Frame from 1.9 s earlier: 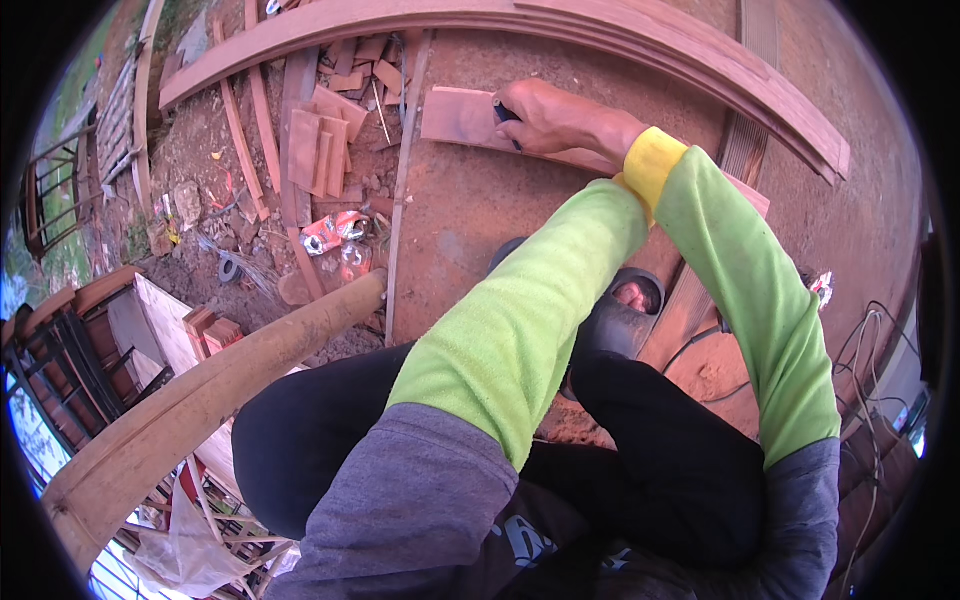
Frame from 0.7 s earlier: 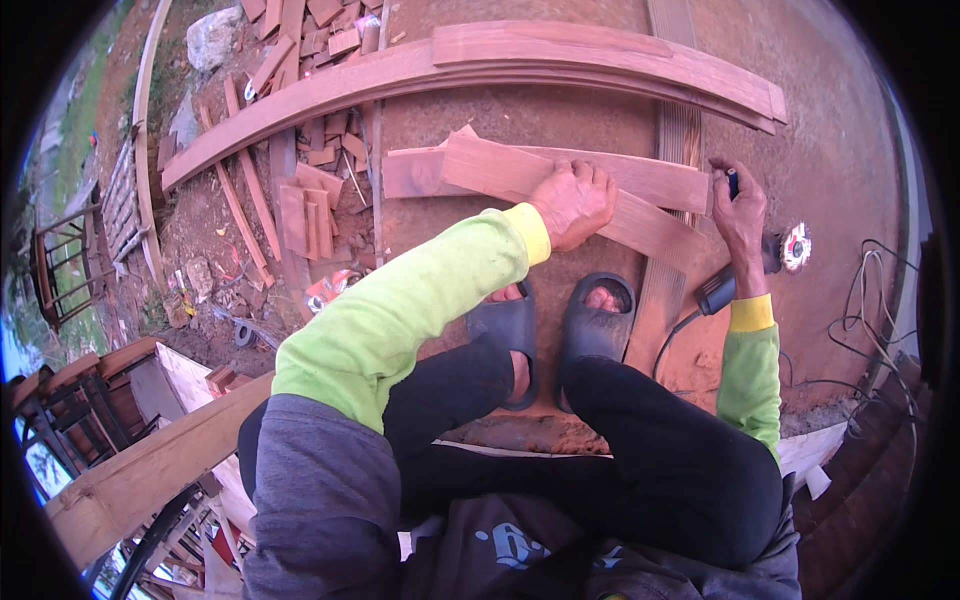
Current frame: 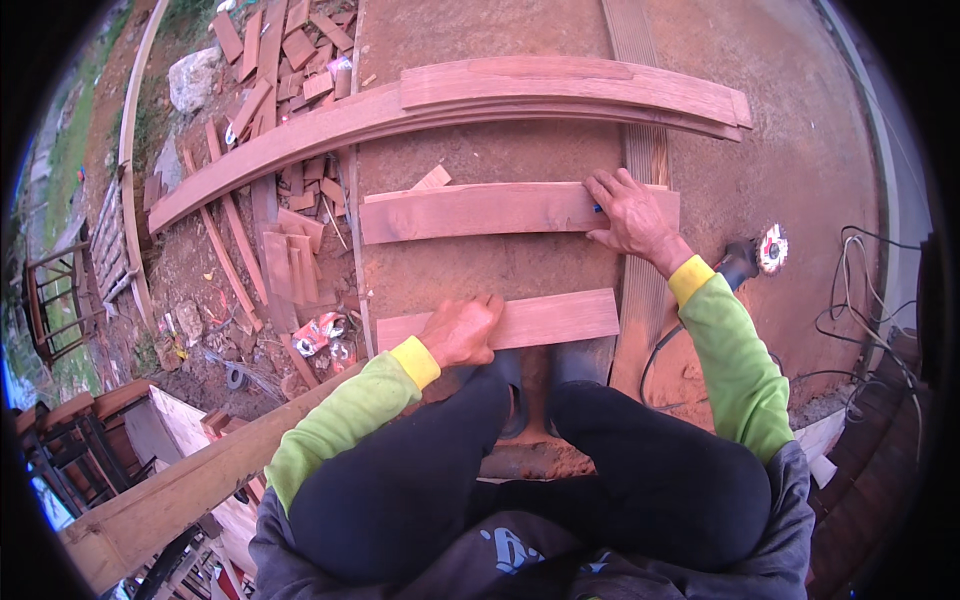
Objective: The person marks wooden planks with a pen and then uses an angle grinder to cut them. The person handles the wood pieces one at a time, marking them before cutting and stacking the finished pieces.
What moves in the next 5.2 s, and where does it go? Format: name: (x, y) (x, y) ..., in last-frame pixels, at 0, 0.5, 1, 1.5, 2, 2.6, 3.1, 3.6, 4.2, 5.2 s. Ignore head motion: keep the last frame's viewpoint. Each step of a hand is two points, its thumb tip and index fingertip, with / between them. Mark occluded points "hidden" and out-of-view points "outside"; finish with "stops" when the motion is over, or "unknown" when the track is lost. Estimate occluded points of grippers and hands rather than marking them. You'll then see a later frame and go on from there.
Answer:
blue marking pen: (597, 207) (662, 111) (675, 81) (726, 204) (677, 236) (665, 238) stops
short pinkish wooden plank: (502, 324) (494, 320) (492, 310) (497, 286) (543, 209) (562, 205) (558, 198) stops
dark reddish wooden plank: (521, 208) (541, 101) (565, 78) (589, 61) stops
left hand: (483, 350)/(488, 312) (476, 348)/(478, 311) (476, 338)/(478, 300) (476, 313)/(482, 266) (500, 232)/(526, 183) (523, 234)/(545, 185) (521, 229)/(542, 179) (528, 226)/(546, 180) (524, 227)/(544, 176) (528, 220)/(541, 181)
right hand: (597, 232)/(591, 181) (659, 137)/(649, 81) (676, 108)/(660, 59) (705, 185)/(711, 174) (670, 224)/(669, 218) (662, 222)/(657, 216) stops

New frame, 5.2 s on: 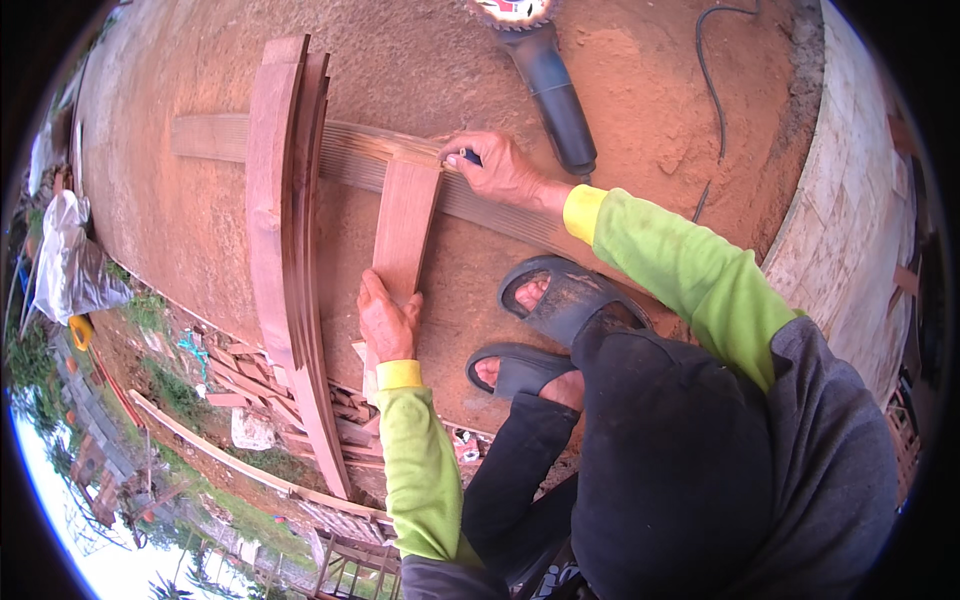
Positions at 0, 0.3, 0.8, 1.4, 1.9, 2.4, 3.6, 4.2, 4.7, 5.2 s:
blue marking pen: (470, 156) (464, 162) (455, 173) (448, 172) (456, 165) (465, 151) (371, 368) (337, 360) (377, 372) (298, 354)
short pinkish wooden plank: (399, 250) (397, 251) (397, 251) (400, 246) (404, 245) (406, 252) (425, 246) (414, 237) (434, 241) (411, 244)
left hand: (412, 296)/(376, 277) (412, 300)/(373, 274) (412, 300)/(374, 274) (417, 298)/(373, 271) (420, 292)/(383, 274) (423, 281)/(387, 266) (464, 227)/(458, 213) (442, 207)/(429, 192) (480, 236)/(473, 224) (426, 214)/(399, 203)
right hand: (449, 160)/(442, 154) (451, 168)/(442, 160) (444, 178)/(438, 168) (432, 181)/(419, 160) (435, 175)/(414, 155) (441, 163)/(421, 143) (380, 379)/(382, 367) (344, 369)/(337, 357) (390, 384)/(383, 367) (306, 361)/(303, 352)

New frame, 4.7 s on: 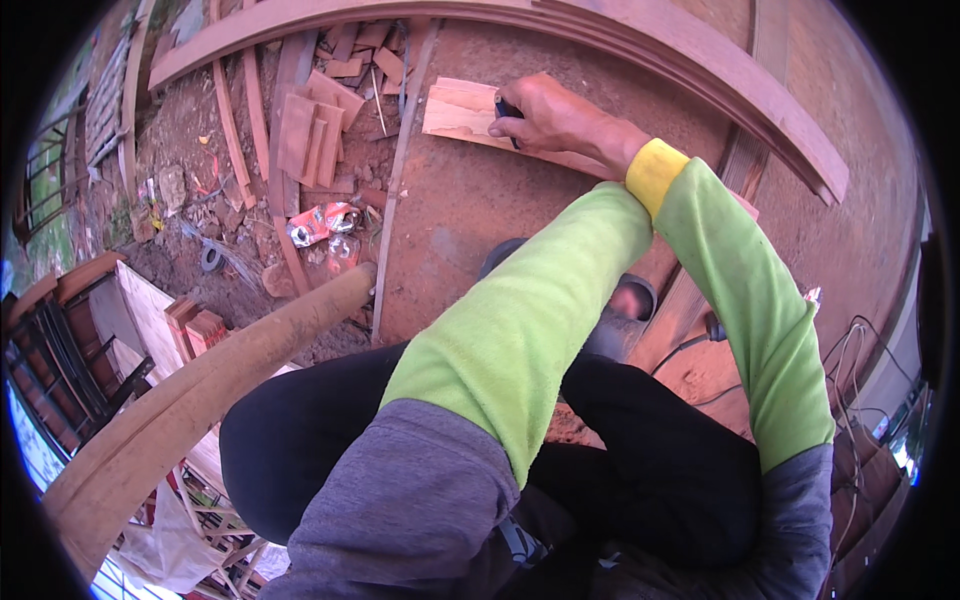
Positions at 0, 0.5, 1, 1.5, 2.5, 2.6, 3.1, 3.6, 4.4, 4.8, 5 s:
blue marking pen: (506, 112) (579, 15) (767, 195) (662, 177) (810, 123) (807, 120) (832, 211) (726, 271) (722, 240) stops
short pinkish wooden plank: (607, 168) (633, 161) (602, 193) (493, 264) (525, 246) (524, 246) (541, 228) (604, 174) (649, 164) stops
pale streaked wooden plank: (473, 114) (473, 114) (473, 114) (601, 154) (734, 63) (729, 60) (733, 51) stops
left hand: (624, 223)/(625, 210) (674, 193)/(683, 167) (609, 218)/(633, 191) (476, 287)/(491, 245) (508, 274)/(513, 236) (506, 272)/(510, 235) (517, 262)/(524, 212) (553, 190)/(595, 142) (607, 171)/(640, 141) (603, 176)/(641, 138) (614, 179)/(646, 139)
right hand: (492, 132)/(510, 120) (567, 24)/(573, 21) (753, 182)/(759, 169) (657, 206)/(669, 151) (794, 142)/(805, 99) (793, 144)/(801, 94) (820, 189)/(836, 176) (723, 257)/(727, 247) (723, 229)/(724, 220) stops

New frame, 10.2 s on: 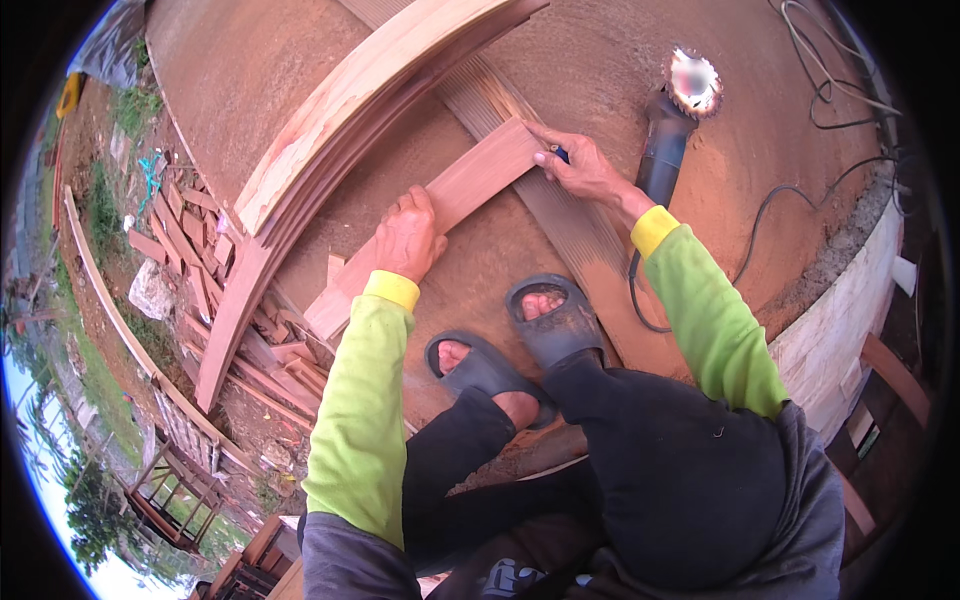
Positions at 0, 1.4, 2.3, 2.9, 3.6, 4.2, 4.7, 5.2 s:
blue marking pen: (558, 151) (340, 292) (336, 298) (338, 299) (417, 101) (444, 157) (461, 192) (407, 38)
short pinkish wooden plank: (442, 202) (435, 223) (432, 227) (430, 233) (434, 217) (417, 369) (451, 341) (451, 340)
two-tone red and pale plank: (330, 310) (330, 310) (330, 310) (330, 310) (330, 310) (411, 233) (413, 236) (332, 116)
left hand: (436, 238)/(419, 199) (484, 188)/(478, 173) (482, 179)/(474, 162) (476, 182)/(470, 163) (450, 214)/(426, 194) (419, 389)/(406, 358) (454, 362)/(438, 334) (451, 365)/(437, 338)
right hand: (538, 158)/(525, 126) (345, 300)/(349, 299) (339, 298)/(345, 296) (342, 301)/(347, 296) (402, 118)/(398, 117) (491, 208)/(438, 172) (488, 222)/(453, 184) (440, 68)/(377, 37)

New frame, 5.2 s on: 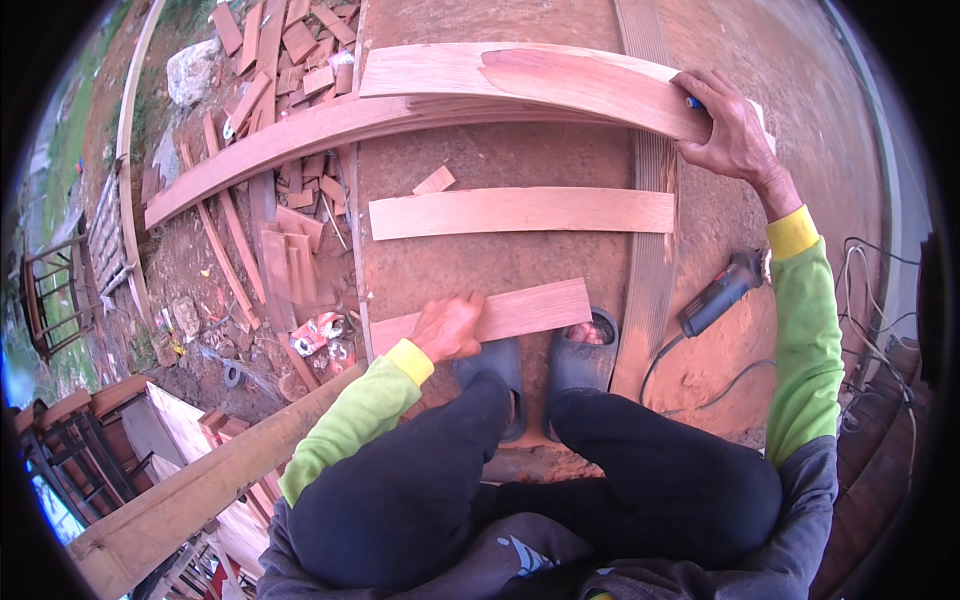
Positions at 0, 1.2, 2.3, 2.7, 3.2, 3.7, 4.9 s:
blue marking pen: (694, 102) (690, 254) (663, 232) (655, 229) (652, 230) (653, 230) (666, 239)
short pinkish wooden plank: (483, 318) (531, 227) (575, 200) stops
two-tone red and pale plank: (570, 75) (565, 44) stops
left hand: (467, 340)/(471, 308) (492, 264)/(503, 207) (544, 227)/(554, 186) (540, 223)/(551, 184) (533, 225)/(549, 176) (532, 225)/(548, 177) (540, 224)/(547, 187)
right hand: (691, 136)/(680, 80) (682, 244)/(682, 236) (658, 227)/(661, 218) (652, 223)/(656, 216) (649, 220)/(654, 214) (651, 221)/(653, 213) (664, 230)/(660, 220)

